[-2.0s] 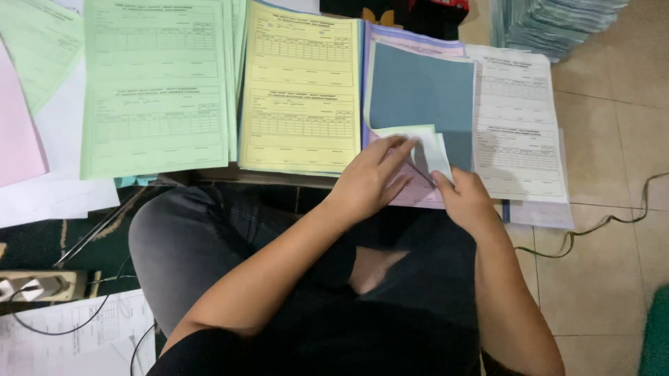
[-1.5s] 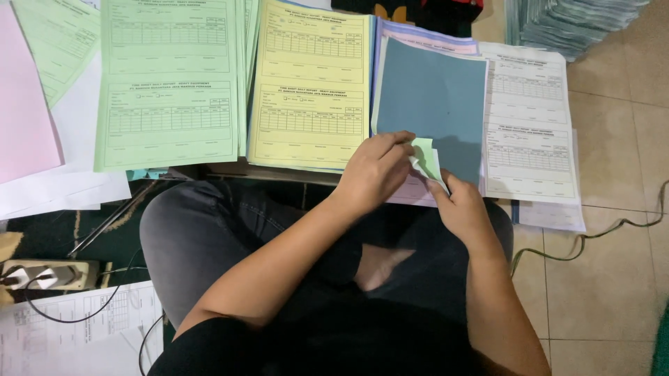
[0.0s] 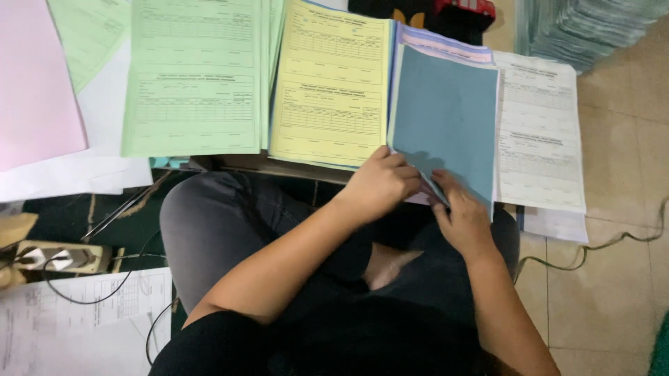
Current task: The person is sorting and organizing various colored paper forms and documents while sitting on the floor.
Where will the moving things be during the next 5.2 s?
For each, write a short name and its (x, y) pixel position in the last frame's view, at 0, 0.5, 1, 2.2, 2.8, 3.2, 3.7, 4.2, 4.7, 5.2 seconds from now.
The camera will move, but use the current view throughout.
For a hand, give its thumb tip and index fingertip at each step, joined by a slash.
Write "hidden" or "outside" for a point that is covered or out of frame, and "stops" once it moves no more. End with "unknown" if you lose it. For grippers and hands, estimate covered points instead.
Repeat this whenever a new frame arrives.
bundle of colored forms with blue cover sheet: (444, 123) (380, 32) (326, 65) (462, 74) (536, 125) (554, 114) (465, 123) (456, 57) (346, 70) (344, 68)
left hand: (420, 187)/(412, 186) (309, 164)/(303, 147) (312, 122)/(309, 116) (447, 196)/(462, 177) (488, 197)/(484, 196) (495, 180)/(495, 169) (426, 197)/(421, 200) (321, 167)/(316, 143) (326, 160)/(315, 152) (322, 130)/(319, 135)
right hand: (436, 195)/(436, 178) (424, 116)/(405, 89) (363, 128)/(365, 119) (584, 90)/(586, 81) (544, 189)/(531, 171) (570, 177)/(561, 167) (455, 197)/(448, 175) (493, 104)/(484, 80) (367, 149)/(345, 129) (364, 147)/(360, 127)

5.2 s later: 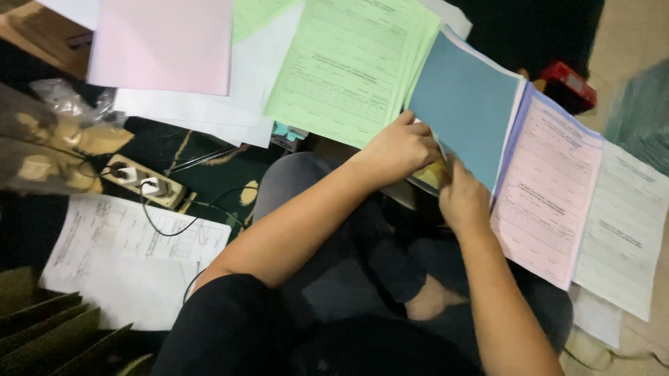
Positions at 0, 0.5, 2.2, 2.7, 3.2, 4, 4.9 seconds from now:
bundle of colored forms with blue cover sheet: (466, 107) (378, 28) (649, 217) (610, 239) (581, 199) (482, 101) (404, 38)
left hand: (429, 151)/(424, 155) (300, 129)/(296, 114) (555, 287)/(565, 267) (564, 282)/(562, 283) (463, 260)/(472, 245) (401, 194)/(402, 177) (321, 149)/(319, 128)
right hand: (449, 179)/(450, 161) (372, 91)/(370, 84) (659, 248)/(654, 240) (567, 286)/(575, 268) (566, 247)/(554, 232) (486, 172)/(476, 153) (416, 104)/(413, 92)

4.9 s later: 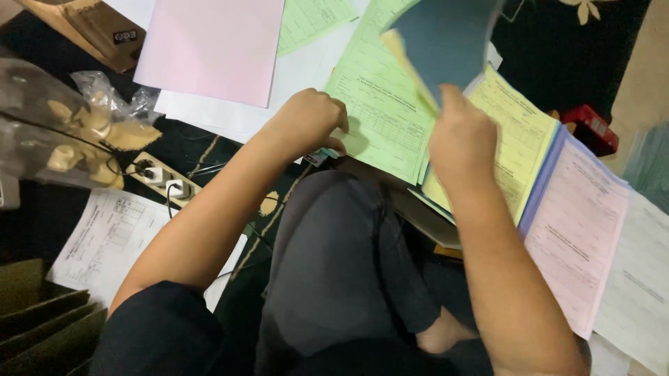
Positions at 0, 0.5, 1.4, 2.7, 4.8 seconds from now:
bundle of colored forms with blue cover sheet: (444, 42) (437, 93) (643, 270) (631, 227) hidden
left hand: (339, 153)/(339, 131) (431, 124)/(438, 120) (567, 308)/(565, 309) (469, 224)/(473, 202) (619, 336)/(622, 332)
right hand: (449, 114)/(447, 101) (427, 135)/(423, 139) (628, 325)/(616, 307) (658, 269)/(663, 266) unknown

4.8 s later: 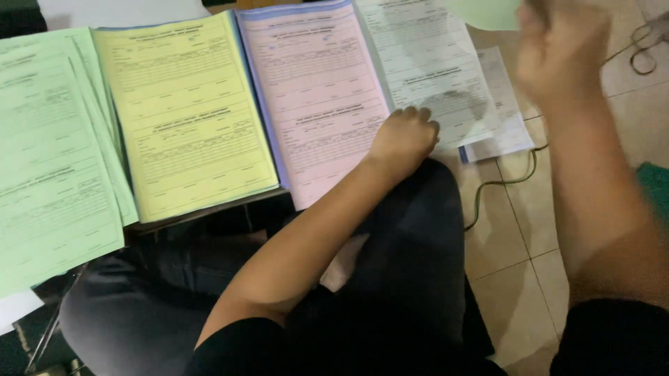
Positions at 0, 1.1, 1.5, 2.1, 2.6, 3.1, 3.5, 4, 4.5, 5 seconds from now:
bundle of colored forms with blue cover sheet: hidden (438, 52) (440, 59) (346, 102) (310, 37) (149, 106) (167, 76) (18, 147) (22, 154) (28, 154)
left hand: (423, 143)/(423, 137) (423, 134)/(420, 122) (424, 124)/(427, 103) (325, 194)/(326, 193) (193, 195)/(170, 179) (130, 223)/(100, 207) (97, 241)/(61, 224) (60, 273)/(44, 253) (55, 273)/(31, 251) (4, 248)/(6, 250)

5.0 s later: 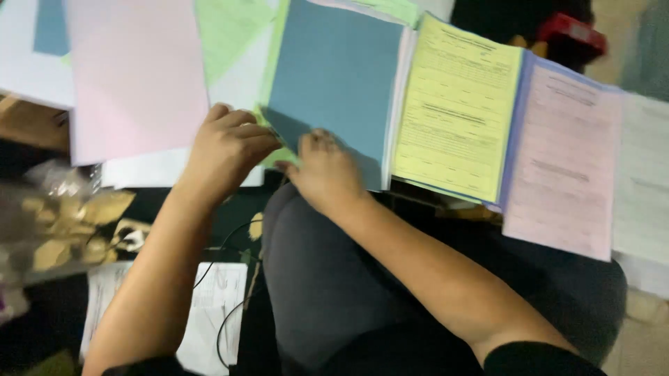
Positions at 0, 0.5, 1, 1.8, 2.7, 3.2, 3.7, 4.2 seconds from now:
bundle of colored forms with blue cover sheet: (334, 86) (575, 111) (653, 197) (641, 164) (501, 71) (480, 102) (476, 106) (460, 70)
left hand: (279, 138)/(276, 140) (556, 235)/(576, 223) (575, 254)/(576, 253) (503, 253)/(514, 230) (417, 188)/(412, 171) (422, 165)/(420, 168) (424, 158)/(423, 167) (311, 174)/(308, 142)
right hand: (287, 158)/(309, 140) outside (657, 255)/(646, 235) (636, 223)/(623, 197) (506, 154)/(495, 129) (462, 182)/(460, 162) (457, 186)/(459, 161) (487, 96)/(481, 79)

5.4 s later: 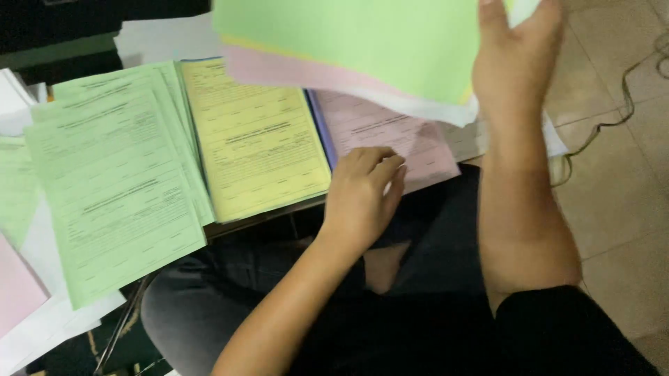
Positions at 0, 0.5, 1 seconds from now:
bundle of colored forms with blue cover sheet: (361, 47) (453, 71) (459, 74)
left hand: (399, 173)/(401, 160) (445, 148)/(445, 153) (453, 149)/(448, 152)
right hand: outside (480, 119)/(464, 114) (479, 138)/(463, 120)

